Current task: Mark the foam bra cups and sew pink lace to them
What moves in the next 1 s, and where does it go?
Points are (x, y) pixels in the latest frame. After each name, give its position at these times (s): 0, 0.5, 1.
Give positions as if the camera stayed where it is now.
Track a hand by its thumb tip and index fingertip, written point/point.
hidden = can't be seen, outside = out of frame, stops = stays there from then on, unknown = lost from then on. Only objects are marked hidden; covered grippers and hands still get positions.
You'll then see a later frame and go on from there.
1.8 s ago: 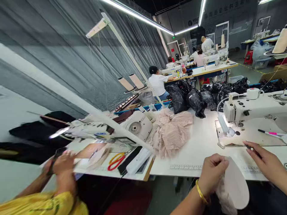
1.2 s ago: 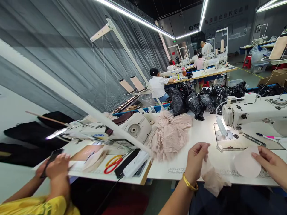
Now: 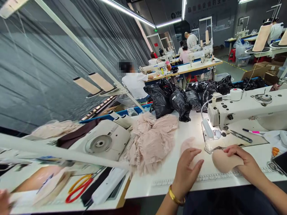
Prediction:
beige foam bra cup: (225, 161) (210, 152) (210, 152)
left hand: (201, 160)/(202, 151) (208, 157)/(207, 148) (208, 159)/(208, 148)
right hand: (233, 162)/(229, 158) (218, 140)/(214, 137) (216, 144)/(213, 139)

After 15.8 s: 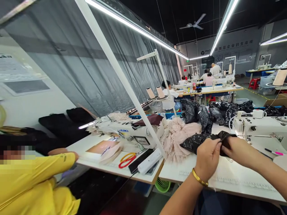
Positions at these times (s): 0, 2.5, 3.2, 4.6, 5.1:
beige foam bra cup: (281, 162) outside (237, 157) hidden (273, 187)
pink lace piece: (210, 166) (210, 166) (213, 170) hidden (212, 152)
long black plastic bag: (204, 142) (193, 103) stops
left hand: (218, 144)/(222, 141) (200, 116)/(198, 114) (211, 158)/(211, 157) unknown
right hand: (221, 144)/(224, 145) (286, 174)/(279, 165) (230, 172)/(225, 166) unknown

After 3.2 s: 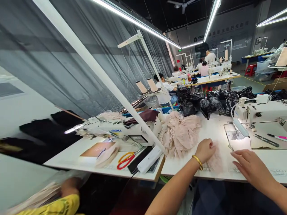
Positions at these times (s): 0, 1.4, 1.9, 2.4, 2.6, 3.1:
beige foam bra cup: (240, 146) hidden (283, 173) (252, 165) (232, 155) (224, 155)
pink lace piece: (216, 160) hidden (212, 141) stops

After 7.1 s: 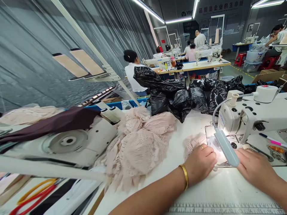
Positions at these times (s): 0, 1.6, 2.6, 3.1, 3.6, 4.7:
beige foam bra cup: (220, 154) (218, 153) (219, 153) (218, 154) (218, 152) (223, 192)
pink lace piece: (194, 145) (200, 133) (201, 137) (202, 137) (200, 135) (217, 204)
left hand: (215, 160)/(212, 166) (216, 141)/(213, 144) (220, 146)/(216, 152) (217, 152)/(217, 154) (215, 146)/(216, 147) (207, 183)/(213, 172)
right hand: (239, 157)/(236, 164) (233, 155)/(230, 160) (232, 157)/(224, 156) (233, 158)/(223, 155) (232, 156)/(224, 155) (232, 188)/(229, 158)

